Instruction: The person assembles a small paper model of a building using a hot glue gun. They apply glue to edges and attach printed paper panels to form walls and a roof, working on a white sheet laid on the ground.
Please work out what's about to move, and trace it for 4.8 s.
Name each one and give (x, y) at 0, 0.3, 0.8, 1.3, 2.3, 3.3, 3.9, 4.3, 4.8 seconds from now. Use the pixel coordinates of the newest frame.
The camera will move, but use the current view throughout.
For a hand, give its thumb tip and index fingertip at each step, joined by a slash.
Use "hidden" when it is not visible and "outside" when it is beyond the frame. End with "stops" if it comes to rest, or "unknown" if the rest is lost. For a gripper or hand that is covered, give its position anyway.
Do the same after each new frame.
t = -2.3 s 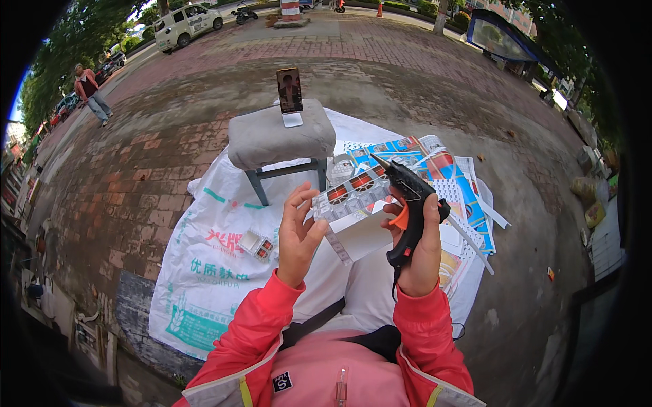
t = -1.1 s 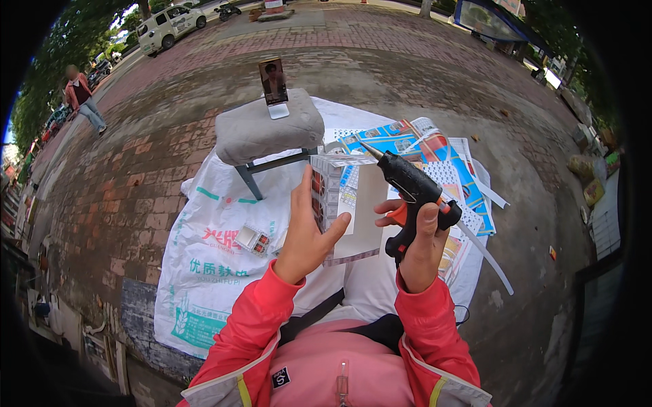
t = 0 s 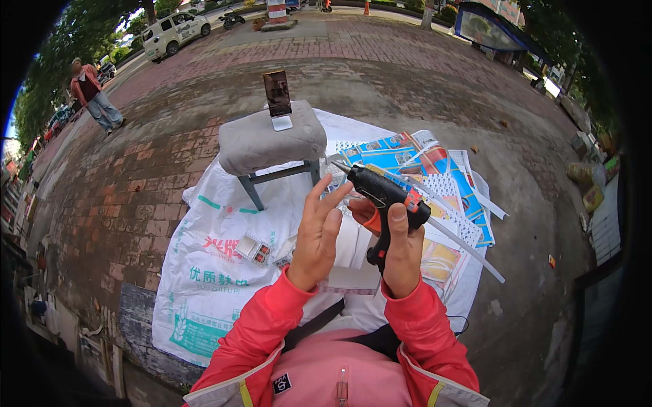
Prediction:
black hot glue gun: (385, 194) (376, 196) (367, 199) (367, 202) (367, 226) (368, 228) (370, 229) (370, 202) (370, 206)
box-shaped paper building model: (351, 246) (349, 245) (349, 244) (348, 240) (338, 216) (339, 218) (338, 222) (343, 234) (348, 234)
left hand: (332, 210)/(347, 189) (328, 208)/(343, 190) (325, 206)/(341, 189) (325, 206)/(336, 186) (310, 215)/(307, 179) (311, 217)/(307, 178) (306, 214)/(303, 177) (314, 217)/(310, 183) (314, 214)/(319, 187)
right hand: (397, 205)/(370, 188) (385, 205)/(364, 191) (367, 211)/(357, 200) (377, 213)/(363, 197) (363, 244)/(365, 239) (366, 246)/(367, 241) (367, 246)/(375, 241) (401, 203)/(359, 193) (389, 210)/(357, 198)

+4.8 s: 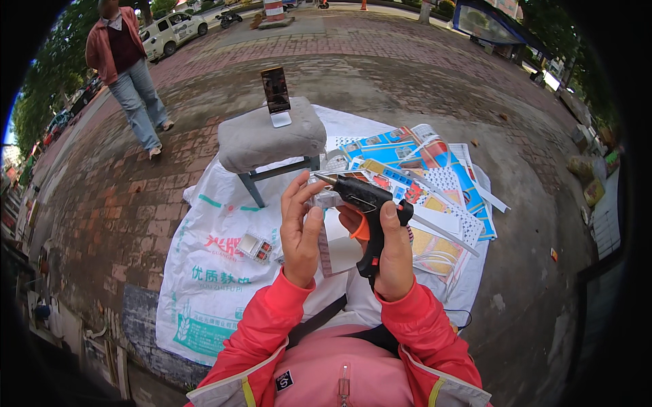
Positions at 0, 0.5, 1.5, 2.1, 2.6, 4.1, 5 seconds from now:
box-shaped paper building model: (348, 228) (348, 229) (350, 241) (347, 240) (334, 209) (351, 215) (347, 220)
left hand: (314, 208)/(319, 182) (325, 207)/(326, 184) (337, 209)/(339, 198) (337, 209)/(332, 186) (302, 206)/(290, 184) (328, 215)/(321, 187) (340, 221)/(312, 169)
right hand: (390, 203)/(358, 192) (396, 203)/(361, 191) (390, 210)/(354, 197) (393, 211)/(356, 198) (414, 202)/(364, 185) (407, 203)/(365, 195) (401, 201)/(368, 211)

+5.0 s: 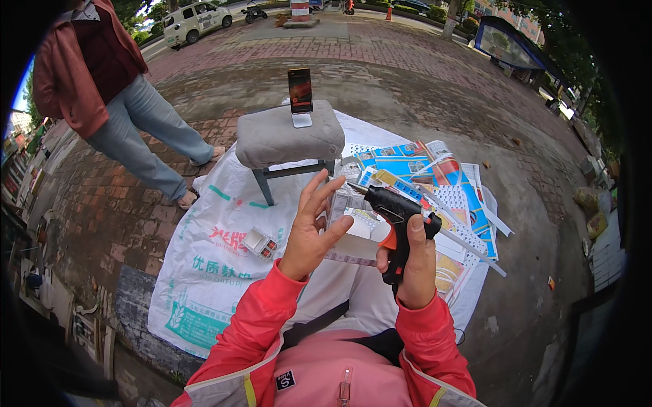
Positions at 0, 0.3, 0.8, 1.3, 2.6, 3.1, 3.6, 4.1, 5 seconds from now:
black hot glue gun: (399, 211) (401, 207) (387, 226) (384, 230) (387, 227) (386, 229) (384, 233) (385, 227) (385, 200)
box-shaped paper building model: (363, 228) (367, 225) (373, 221) (373, 221) (374, 220) (374, 221) (373, 221) (374, 221) (369, 224)
left hand: (356, 227)/(334, 173) (354, 231)/(345, 187) (342, 223)/(337, 186) (346, 223)/(338, 186) (351, 223)/(340, 186) (349, 223)/(340, 186) stops
right hand: (419, 215)/(384, 221) (424, 211)/(386, 216) (395, 241)/(379, 233) (382, 245)/(384, 245) (380, 244)/(391, 246) (378, 248)/(392, 248) (374, 252)/(394, 248) (374, 247)/(395, 244) (412, 198)/(375, 192)

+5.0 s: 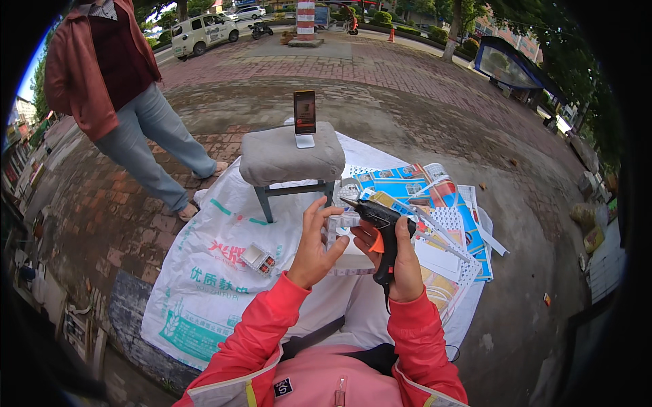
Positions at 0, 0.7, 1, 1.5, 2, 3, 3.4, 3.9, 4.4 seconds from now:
black hot glue gun: (383, 220) (374, 228) (370, 228) (362, 229) (413, 212) (395, 230) (396, 226) (385, 250) (384, 252)
box-shaped paper building model: (367, 242) (372, 247) (372, 250) (374, 240) (369, 229) (362, 263) (362, 260) (363, 256) (365, 255)
left hand: (345, 239)/(340, 210) (338, 229)/(347, 218) (342, 227)/(348, 219) (334, 228)/(336, 217) (337, 261)/(333, 247) (355, 244)/(349, 210) (358, 255)/(339, 205) (345, 248)/(339, 205) (341, 248)/(343, 205)
right hand: (408, 218)/(373, 212) (396, 230)/(364, 222) (391, 231)/(359, 225) (382, 232)/(351, 227) (432, 220)/(404, 207) (419, 235)/(381, 237) (421, 229)/(380, 238) (385, 263)/(386, 263) (375, 268)/(392, 267)

